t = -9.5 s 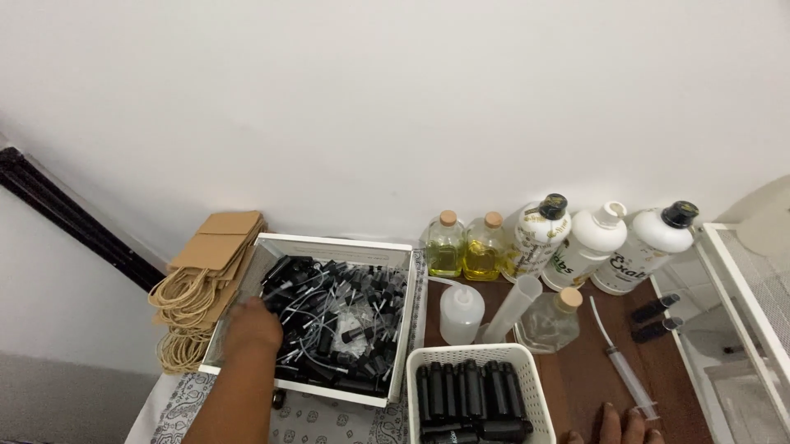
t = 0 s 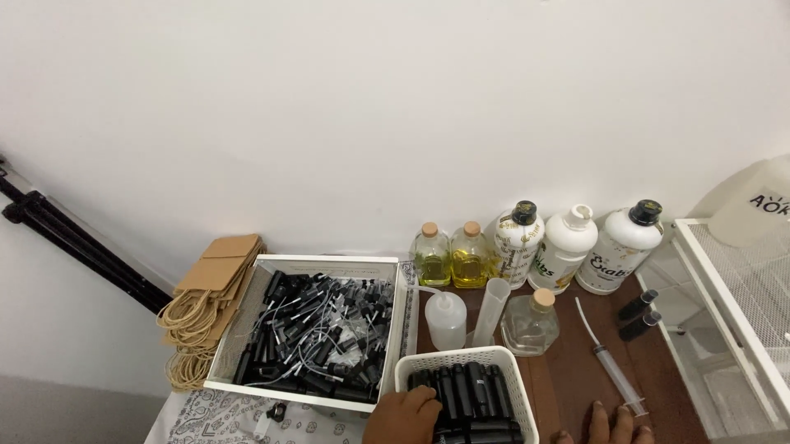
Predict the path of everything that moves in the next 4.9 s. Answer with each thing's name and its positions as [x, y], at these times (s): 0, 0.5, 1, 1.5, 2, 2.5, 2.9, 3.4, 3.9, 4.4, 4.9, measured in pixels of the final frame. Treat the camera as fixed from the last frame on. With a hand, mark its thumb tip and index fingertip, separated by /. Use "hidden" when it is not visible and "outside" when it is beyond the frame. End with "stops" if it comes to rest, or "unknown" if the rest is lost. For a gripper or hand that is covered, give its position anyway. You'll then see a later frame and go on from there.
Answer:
small black cylindrical bottle: hidden hidden hidden [314, 329] [430, 381] [435, 387] [441, 383] [417, 388] stops
black spray pump with dip tube: hidden hidden hidden hidden hidden hidden hidden hidden hidden [363, 368] [440, 443]
left hand: [429, 416]/[439, 404] [389, 372]/[391, 383] [325, 352]/[323, 343] [320, 335]/[318, 332] [453, 402]/[418, 357] [458, 436]/[438, 372] [451, 404]/[450, 388] [351, 362]/[330, 365] [372, 355]/[346, 360] [379, 350]/[381, 364] outside/[431, 440]

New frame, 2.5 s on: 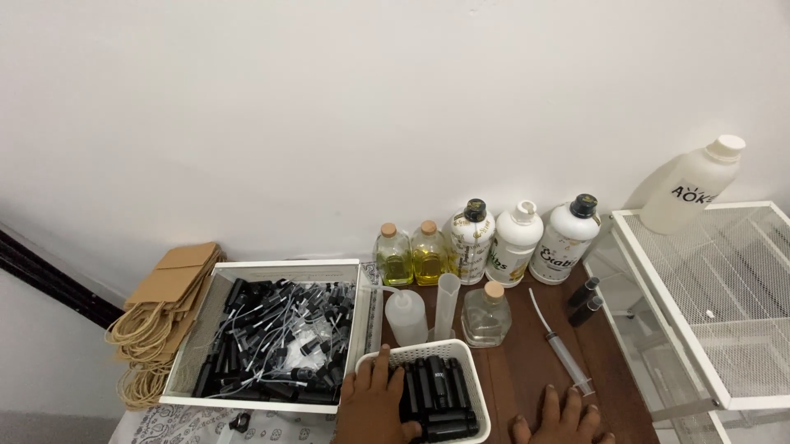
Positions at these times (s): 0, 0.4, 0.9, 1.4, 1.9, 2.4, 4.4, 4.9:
small black cylindrical bottle: [401, 385] [406, 381] [382, 389] stops
black spray pump with dip tube: hidden hidden hidden hidden [319, 368] [400, 438] [404, 424] [404, 424]
left hand: [419, 431]/[400, 370] [411, 400]/[410, 385] [313, 366]/[293, 371] [334, 358]/[310, 366] [337, 352]/[339, 366] outside/[394, 437] [255, 342]/[250, 331] [261, 344]/[255, 339]

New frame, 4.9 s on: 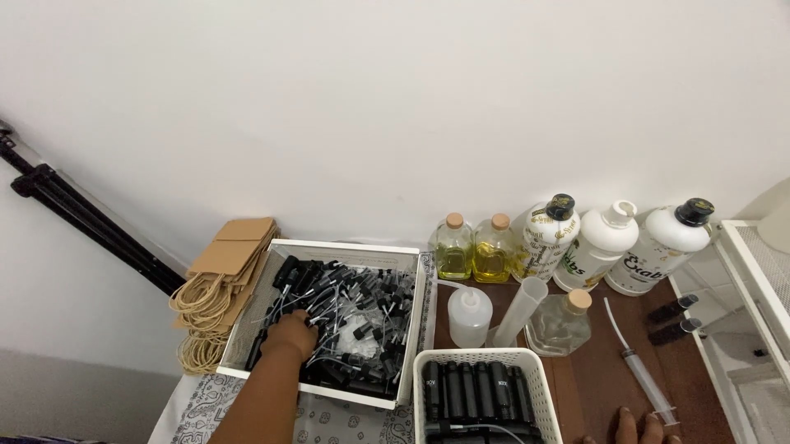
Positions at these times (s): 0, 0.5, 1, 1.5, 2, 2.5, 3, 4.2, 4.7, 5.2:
black spray pump with dip tube: hidden [311, 306] [464, 431] [470, 439] [470, 439] [470, 439] [470, 439] hidden hidden hidden
black spray pump with dip tube: hidden hidden hidden hidden [322, 327] [401, 352] [365, 379] [350, 369] outside outside
left hand: [315, 326]/[309, 320] [331, 305]/[304, 308] outside/[473, 419] [325, 349]/[306, 335] [328, 336]/[322, 334] [382, 365]/[409, 338] [373, 383]/[362, 365] [357, 375]/[355, 358] outside outside

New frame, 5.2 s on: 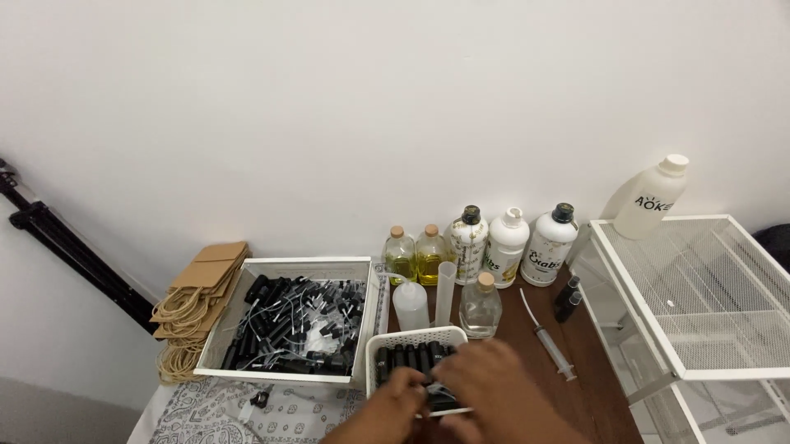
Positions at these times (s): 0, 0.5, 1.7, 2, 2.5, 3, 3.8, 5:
black spray pump with dip tube: [431, 393] [407, 396] hidden hidden hidden hidden hidden hidden
black spray pump with dip tube: hidden hidden [256, 287] [377, 329] [388, 370] [389, 364] [383, 353] [383, 353]
black spray pump with dip tube: hidden hidden hidden hidden hidden hidden [298, 323] [407, 378]
left hand: [419, 388]/[428, 388] [335, 355]/[332, 346] [252, 294]/[256, 305] [389, 337]/[395, 338] [401, 373]/[415, 377] [406, 372]/[399, 389] [303, 341]/[306, 339] [406, 386]/[406, 357]
right hand: [445, 423]/[432, 370] [441, 391]/[442, 393] [426, 369]/[428, 368] [403, 372]/[402, 343] [431, 395]/[428, 380] [428, 401]/[436, 395] [436, 402]/[423, 394] [433, 385]/[434, 388]

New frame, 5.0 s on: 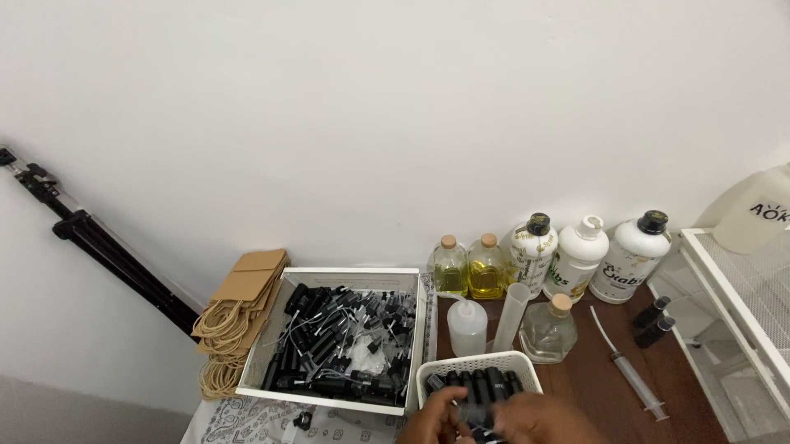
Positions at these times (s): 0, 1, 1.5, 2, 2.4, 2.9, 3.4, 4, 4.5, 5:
black spray pump with dip tube: hidden [374, 333] [368, 346] [496, 379] [479, 423] [472, 428] hidden hidden hidden hidden
black spray pump with dip tube: hidden hidden hidden hidden hidden hidden hidden [346, 332] [473, 402] [434, 391]
left hand: [478, 438]/[471, 396] [370, 343]/[375, 326] [367, 344]/[382, 345] [503, 427]/[500, 426] [460, 417]/[458, 415] [391, 354]/[391, 346] [393, 352]/[387, 347] [356, 341]/[359, 347] [485, 419]/[485, 407] [451, 396]/[443, 391]
right hand: [502, 430]/[503, 432] [516, 439]/[500, 412] [487, 423]/[481, 413] [501, 407]/[507, 409] [509, 432]/[516, 439] [523, 420]/[515, 389] [507, 422]/[504, 406] [504, 432]/[495, 412] [489, 417]/[479, 416] [499, 412]/[507, 422]

